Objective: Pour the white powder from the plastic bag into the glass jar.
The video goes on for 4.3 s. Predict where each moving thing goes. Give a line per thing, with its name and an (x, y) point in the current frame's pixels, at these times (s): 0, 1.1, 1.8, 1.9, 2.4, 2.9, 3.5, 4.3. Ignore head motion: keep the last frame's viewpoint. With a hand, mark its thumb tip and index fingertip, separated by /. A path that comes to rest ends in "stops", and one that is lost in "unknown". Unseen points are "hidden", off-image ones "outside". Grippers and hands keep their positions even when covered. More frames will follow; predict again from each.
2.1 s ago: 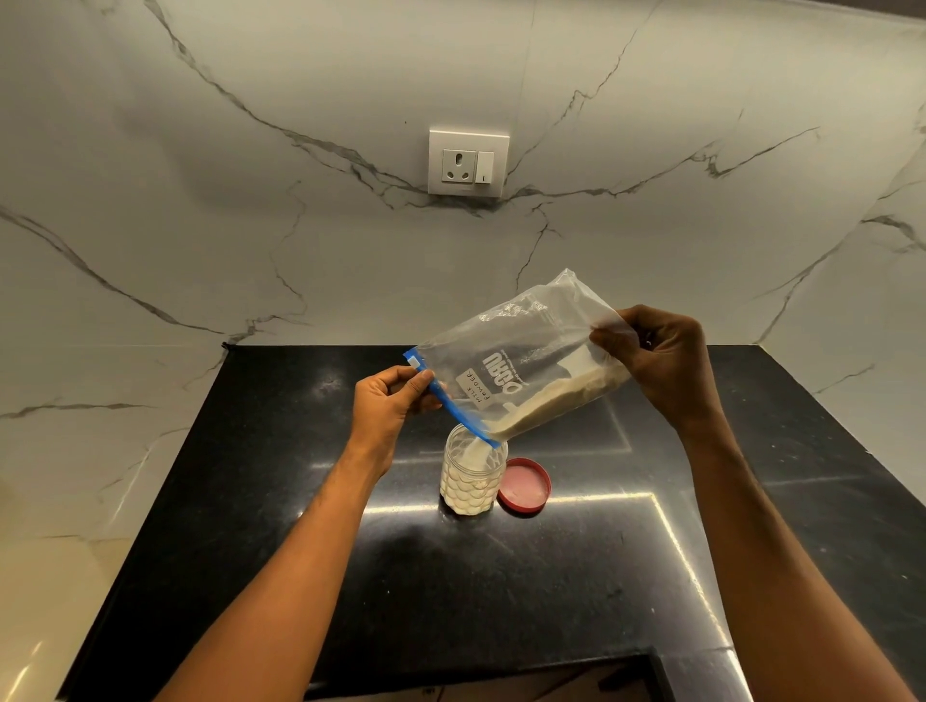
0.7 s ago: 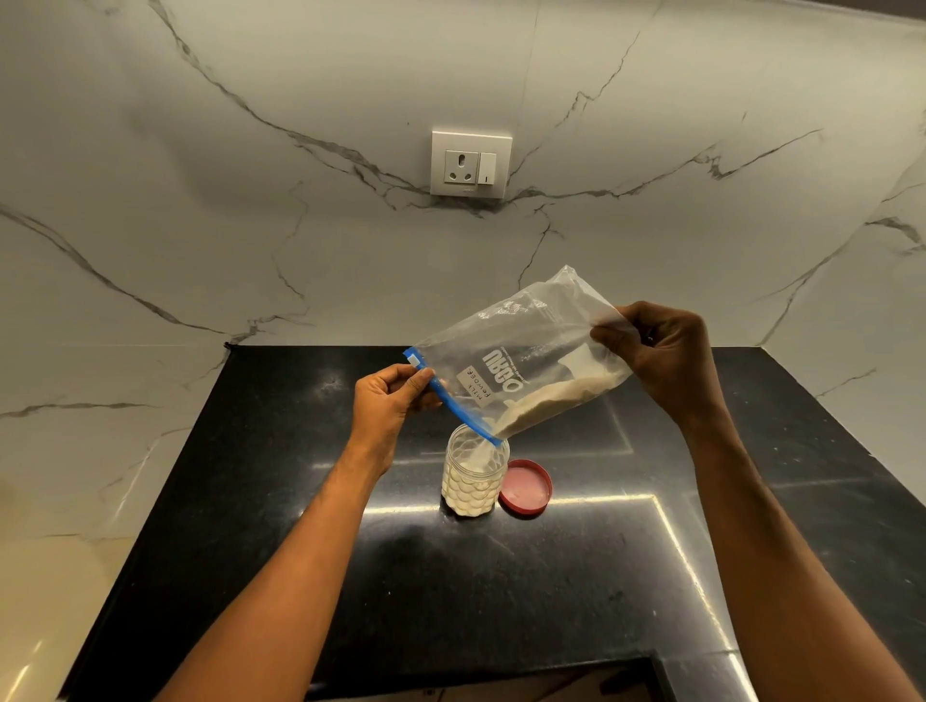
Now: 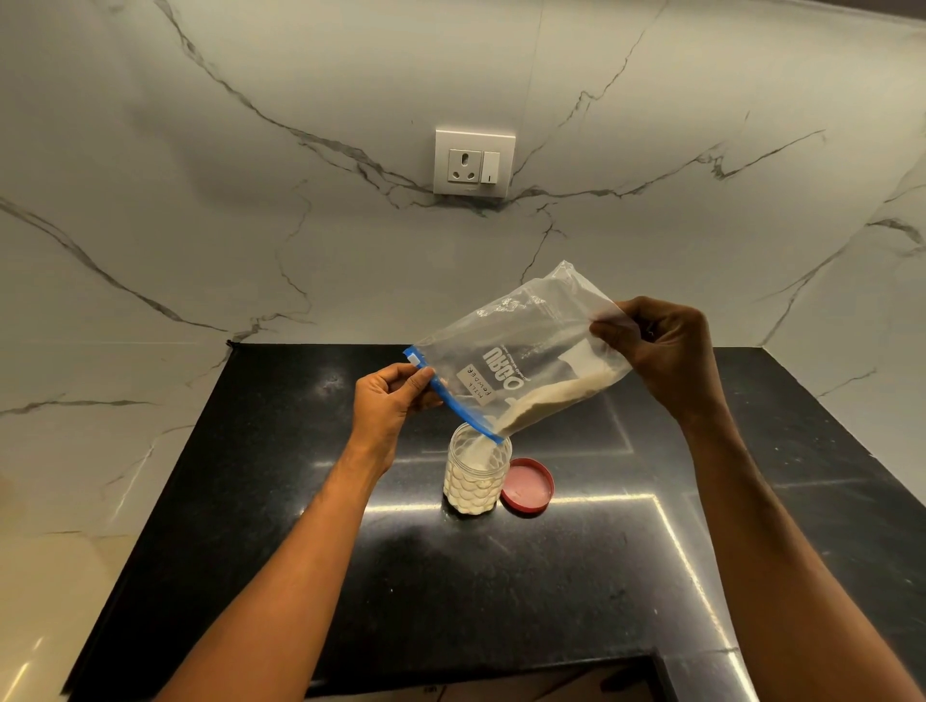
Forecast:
right hand: (597, 326)/(596, 318) (591, 322)/(589, 314) (583, 324)/(582, 316) (584, 323)/(582, 316) (579, 320)/(579, 314) (580, 318)/(579, 311) (580, 317)/(580, 309) (574, 316)/(573, 305)

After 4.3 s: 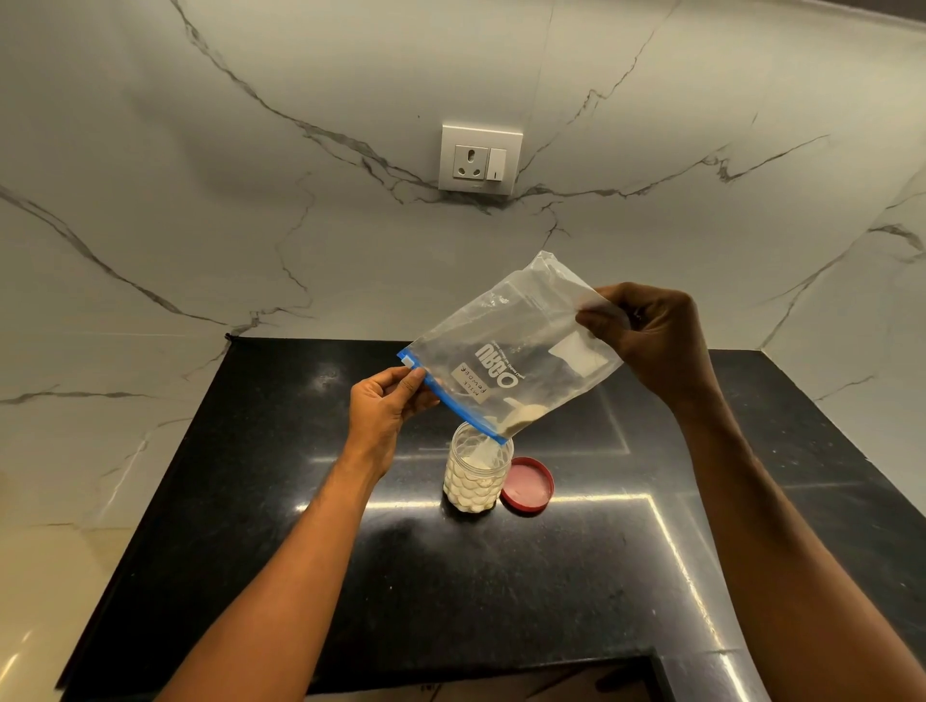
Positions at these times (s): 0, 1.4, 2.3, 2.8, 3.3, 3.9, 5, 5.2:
clear plastic bag with blue zipper: (514, 347) (505, 344) (492, 346) (487, 357) stops
left hand: (419, 374)/(427, 367) (412, 374)/(421, 369) (407, 380)/(415, 376) (402, 384)/(408, 379) stops
right hand: (582, 316)/(580, 305) (566, 307)/(566, 295) (544, 306)/(542, 294) (541, 316)/(525, 297) (550, 343)/(549, 313) (554, 344)/(550, 323) (541, 336)/(539, 308) (540, 336)/(537, 309)

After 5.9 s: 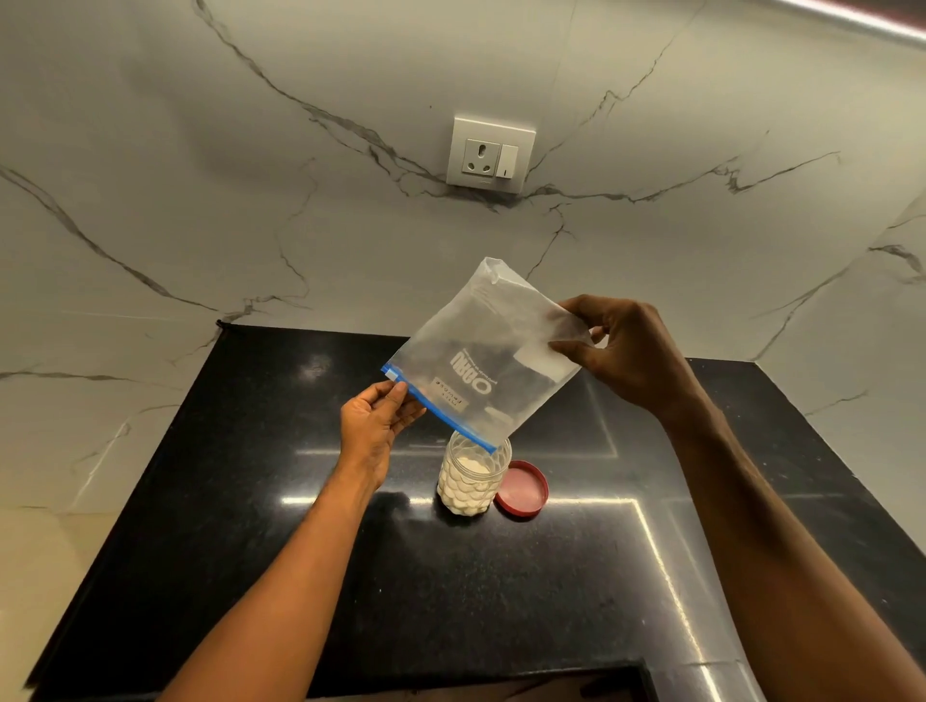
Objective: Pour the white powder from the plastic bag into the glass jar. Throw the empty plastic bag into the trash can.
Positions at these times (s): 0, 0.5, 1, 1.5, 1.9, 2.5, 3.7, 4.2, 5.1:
clear plastic bag with blue zipper: (486, 355) (487, 361) (500, 357) (561, 326) (554, 332) (511, 371) (494, 356) (494, 361) (512, 360)
left hand: (403, 386)/(408, 380) (405, 389)/(408, 383) (409, 380)/(413, 375) (467, 358)/(470, 342) (475, 348)/(467, 322) (459, 301)/(469, 297) (500, 221)/(501, 195) (586, 274)/(577, 265) (549, 258)/(542, 256)
right hand: (551, 341)/(547, 313) (552, 347)/(548, 322) (565, 347)/(563, 326) (629, 366)/(629, 346) (574, 414)/(580, 396) (614, 321)/(625, 305) (564, 293)/(553, 300) (571, 293)/(554, 294) (593, 272)/(565, 281)

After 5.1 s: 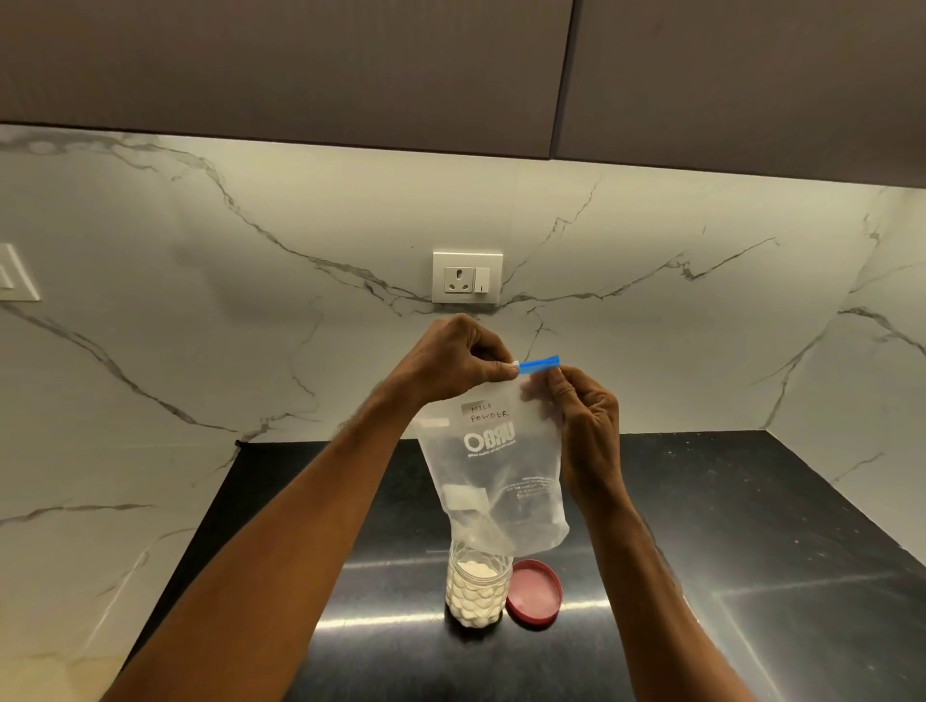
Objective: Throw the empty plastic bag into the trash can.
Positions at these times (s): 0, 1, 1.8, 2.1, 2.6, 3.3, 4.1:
clear plastic bag with blue zipper: (492, 460) (506, 444) (503, 437) (499, 439) (486, 431) (487, 474) (474, 456)
left hand: (512, 366)/(508, 364) (456, 366)/(456, 366) (454, 379)/(461, 363) (471, 428)/(483, 421) (471, 448)/(474, 419) (438, 454)/(450, 450) (428, 459)/(462, 452)
right hand: (553, 374)/(530, 384) (582, 371)/(560, 379) (587, 358)/(565, 357) (564, 374)/(551, 367) (509, 444)/(506, 432) (540, 453)/(525, 443) (535, 468)/(508, 460)

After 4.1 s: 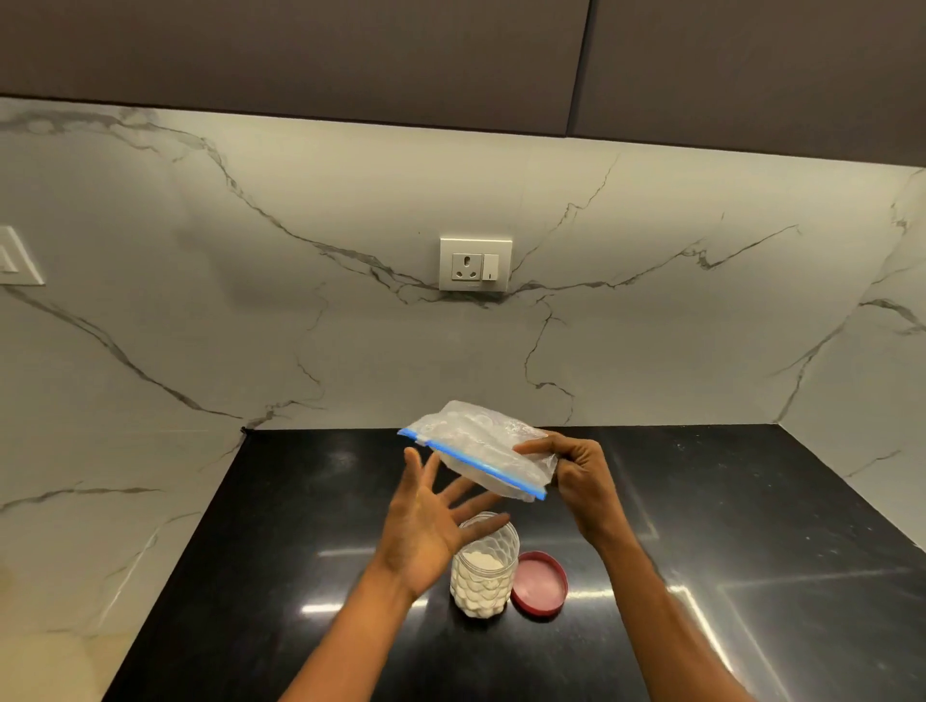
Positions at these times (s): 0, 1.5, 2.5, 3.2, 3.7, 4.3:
clear plastic bag with blue zipper: (480, 447) (473, 488) (463, 550) (444, 509) (314, 502) (102, 565)
left hand: (434, 450)/(469, 444) (446, 491)/(454, 474) (428, 505)/(444, 516) (437, 521)/(422, 504) (290, 510)/(280, 507) (76, 596)/(47, 581)
right hand: (542, 460)/(515, 452) (503, 494)/(487, 464) (504, 517)/(497, 538) (466, 512)/(462, 493) (332, 490)/(331, 486) (113, 549)/(116, 507)

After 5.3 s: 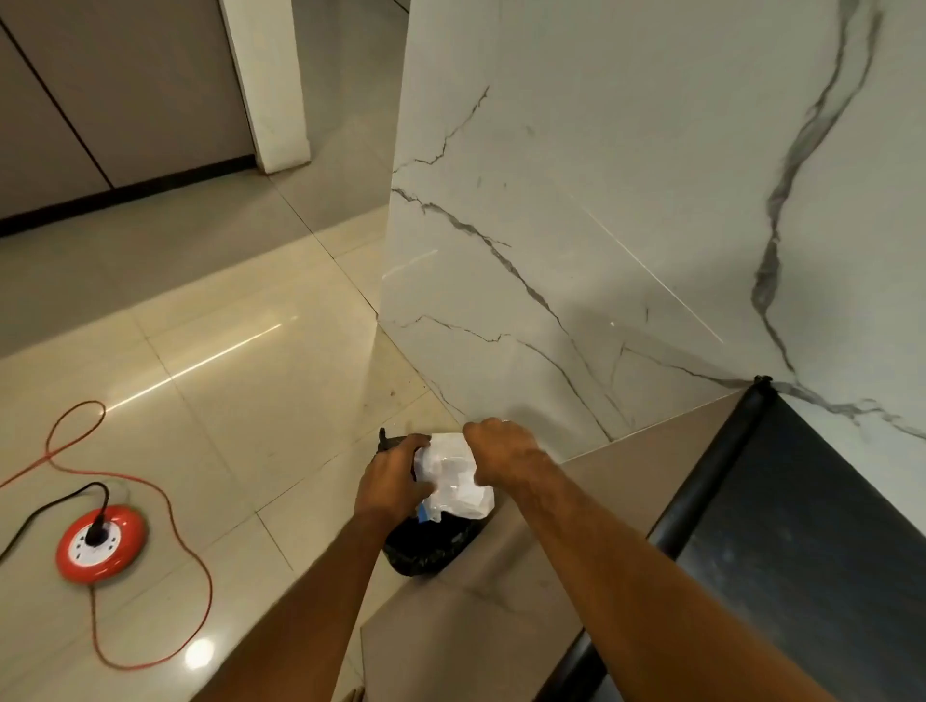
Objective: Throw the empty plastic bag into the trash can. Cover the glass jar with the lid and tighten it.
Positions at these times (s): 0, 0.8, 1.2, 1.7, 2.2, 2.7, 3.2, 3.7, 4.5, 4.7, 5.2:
clear plastic bag with blue zipper: (453, 476) (427, 487) (428, 517) (428, 517) hidden hidden hidden hidden hidden hidden hidden
left hand: (430, 487)/(425, 446) (428, 504)/(405, 481) (456, 477)/(451, 466) (734, 523)/(734, 500) outside outside outside outside outside outside unknown
right hand: (483, 468)/(475, 442) (461, 438)/(453, 415) (504, 446)/(488, 417) (846, 604)/(801, 524) outside outside outside outside outside unknown

